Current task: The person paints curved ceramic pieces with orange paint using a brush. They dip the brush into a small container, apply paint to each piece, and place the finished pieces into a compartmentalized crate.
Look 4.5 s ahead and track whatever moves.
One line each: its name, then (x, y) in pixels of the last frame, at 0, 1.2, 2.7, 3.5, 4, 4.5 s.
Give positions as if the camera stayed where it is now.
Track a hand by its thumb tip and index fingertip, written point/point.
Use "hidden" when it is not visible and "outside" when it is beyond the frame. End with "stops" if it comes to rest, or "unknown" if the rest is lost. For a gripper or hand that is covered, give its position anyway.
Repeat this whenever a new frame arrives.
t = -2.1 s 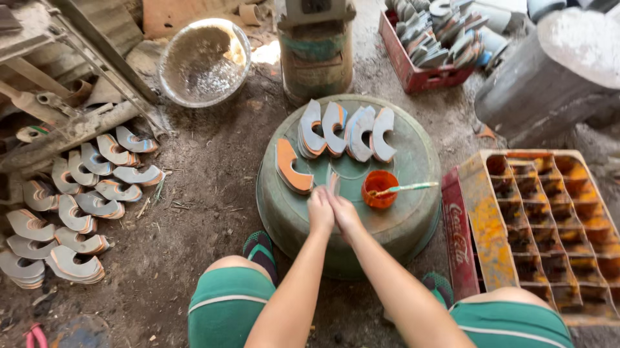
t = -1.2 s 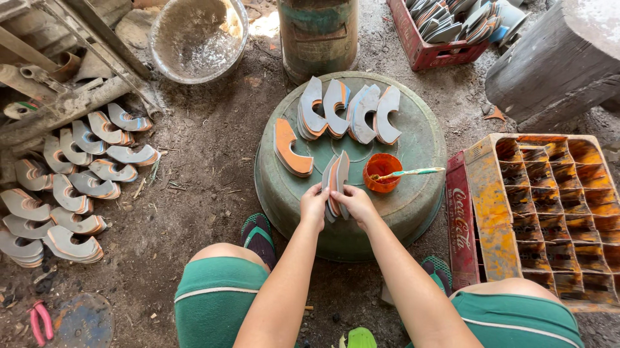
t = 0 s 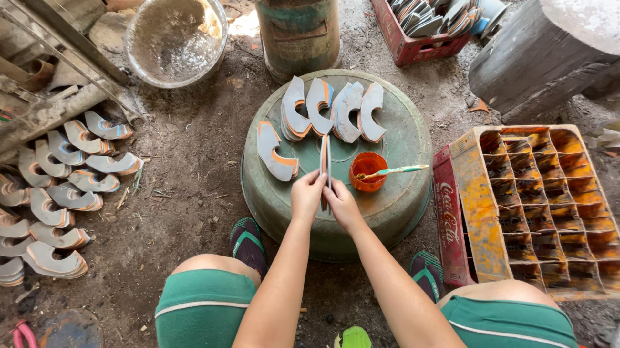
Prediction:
green and white toothbrush: (393, 171) (393, 171) (393, 171) (393, 171) (410, 171) (414, 180)
small orange paint cup: (368, 171) (368, 171) (368, 171) (368, 171) (364, 174) (384, 176)
bunch of gray curved pieces: (325, 168) (317, 175) (344, 143) (371, 125) (337, 102) (341, 112)
left hand: (323, 178)/(321, 176) (307, 193)/(306, 189) (334, 137)/(346, 122) (357, 123)/(373, 142) (317, 98)/(343, 115) (323, 104)/(347, 123)
right hand: (326, 190)/(323, 182) (321, 196)/(331, 188) (369, 101)/(365, 106) (402, 95)/(389, 95) (363, 198)/(362, 149) (385, 200)/(388, 148)

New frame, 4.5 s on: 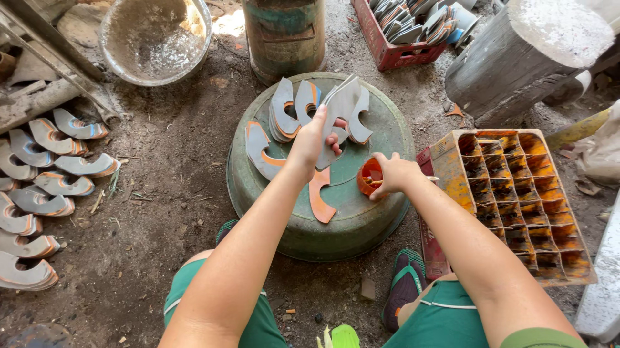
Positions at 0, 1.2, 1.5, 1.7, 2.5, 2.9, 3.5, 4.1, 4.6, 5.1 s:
green and white toothbrush: (402, 181) (402, 179) (402, 179) (402, 179) (397, 177) (393, 183) (404, 178) (431, 166) (404, 193) (398, 194)
bunch of gray curved pieces: (336, 116) (334, 157) (335, 155) (340, 153) (335, 151) (339, 153) (369, 168) (352, 136) (336, 162) (331, 147)
left hand: (320, 108)/(341, 126) (326, 130)/(348, 163) (328, 129)/(348, 163) (331, 130)/(347, 163) (315, 140)/(334, 163) (323, 144)/(338, 168) (362, 173)/(365, 185) (339, 137)/(353, 155) (315, 152)/(336, 175) (307, 140)/(329, 161)
right hand: (374, 200)/(376, 152) (350, 159)/(333, 137) (354, 157)/(340, 131) (351, 159)/(343, 124) (410, 172)/(407, 171) (404, 179)/(400, 177) (411, 180)/(418, 180) (454, 164)/(453, 164) (414, 203)/(405, 210) (408, 206)/(412, 204)

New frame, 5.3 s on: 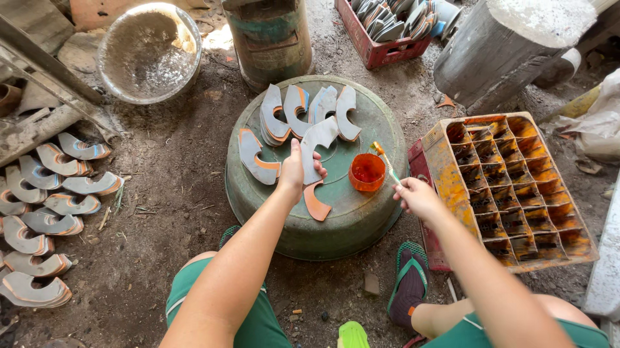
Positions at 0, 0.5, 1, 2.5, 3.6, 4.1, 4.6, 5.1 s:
green and white toothbrush: (389, 168) (393, 176) (368, 150) (358, 147) (364, 141) (347, 150) (363, 133) (362, 138)
bunch of gray curved pieces: (315, 142) (314, 139) (331, 142) (326, 138) (321, 133) (324, 135) (328, 137) (321, 129)
left hand: (290, 139)/(315, 156) (288, 136)/(315, 153) (308, 141)/(331, 159) (304, 137)/(325, 155) (299, 131)/(320, 150) (304, 132)/(323, 152) (306, 132)/(325, 154) (298, 130)/(319, 147)
right hand: (396, 187)/(393, 187) (398, 179)/(385, 183) (376, 163)/(377, 155) (372, 162)/(372, 151) (370, 156)/(365, 149) (359, 163)/(360, 153) (364, 153)/(365, 143) (372, 155)/(372, 145)

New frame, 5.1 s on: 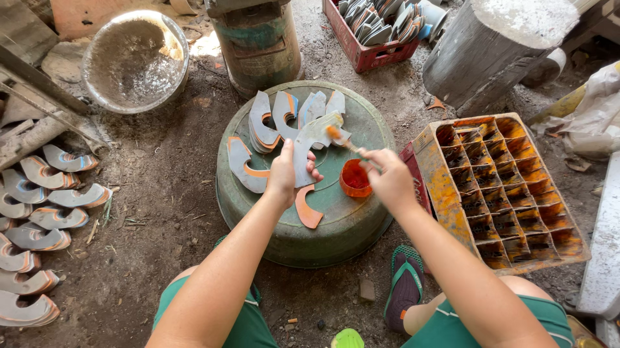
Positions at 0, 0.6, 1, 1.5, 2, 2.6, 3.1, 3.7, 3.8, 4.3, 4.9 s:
green and white toothbrush: (354, 148) (335, 154) (345, 146) (340, 156) (371, 134) (349, 146) (321, 157) (329, 155) (337, 151) (343, 147) (373, 138)
left hand: (288, 142)/(310, 158) (285, 139)/(312, 154) (282, 136)/(311, 151) (280, 138)/(305, 149) (282, 140)/(304, 150) (282, 139)/(306, 151) (283, 139)/(302, 145) (287, 141)/(305, 149) (287, 141)/(304, 149) (279, 136)/(296, 146) (287, 138)/(304, 149)
right hand: (365, 164)/(364, 154) (353, 167)/(352, 157) (350, 166)/(349, 157) (361, 167)/(359, 157) (376, 152)/(377, 141) (350, 161)/(351, 149) (345, 169)/(341, 159) (354, 166)/(350, 157) (350, 170)/(348, 161) (365, 162)/(363, 152) (376, 155)/(382, 142)

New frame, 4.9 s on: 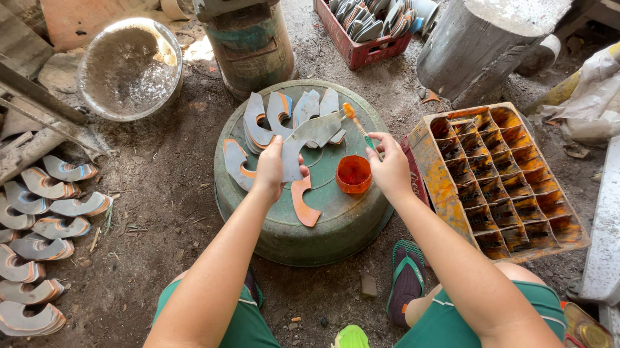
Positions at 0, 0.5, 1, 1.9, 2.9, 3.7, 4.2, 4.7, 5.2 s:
green and white toothbrush: (363, 132) (358, 131) (365, 126) (334, 141) (368, 169) (384, 189) (374, 179) (388, 165) (371, 177)
bunch of gray curved pieces: (305, 137) (306, 136) (304, 138) (324, 144) (327, 167) (325, 162) (332, 163) (344, 161) (337, 161)
left hand: (277, 137)/(294, 146) (278, 136)/(296, 146) (282, 134)/(302, 143) (307, 142)/(320, 146) (310, 200)/(313, 177) (308, 196)/(309, 174) (311, 193)/(315, 176) (320, 191)/(326, 168) (318, 192)/(323, 171)
right hand: (367, 149)/(372, 136) (361, 148)/(357, 148) (361, 143)/(356, 144) (318, 177)/(331, 155) (380, 168)/(378, 169) (392, 192)/(385, 196) (384, 188)/(389, 184) (389, 181)/(395, 178) (385, 188)/(390, 183)

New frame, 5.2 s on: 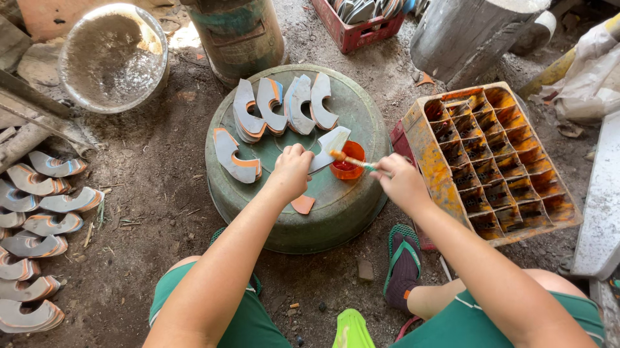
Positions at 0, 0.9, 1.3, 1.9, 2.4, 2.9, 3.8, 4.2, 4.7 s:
green and white toothbrush: (361, 163) (356, 153) (358, 151) (365, 147) (379, 136) (357, 152) (367, 145) (351, 155) (371, 142)
left hand: (309, 180)/(314, 158) (311, 179)/(317, 157) (310, 177)/(316, 155) (307, 176)/(312, 153) (309, 177)/(314, 152) (316, 172)/(306, 144) (310, 177)/(316, 141) (311, 174)/(312, 151) (311, 173)/(309, 154)
right hand: (376, 173)/(380, 168) (367, 163)/(372, 159) (370, 161)/(375, 157) (376, 159)/(382, 156) (390, 147)/(395, 142) (365, 168)/(368, 163) (372, 159)/(376, 157) (368, 162)/(371, 157) (380, 156)/(383, 151)

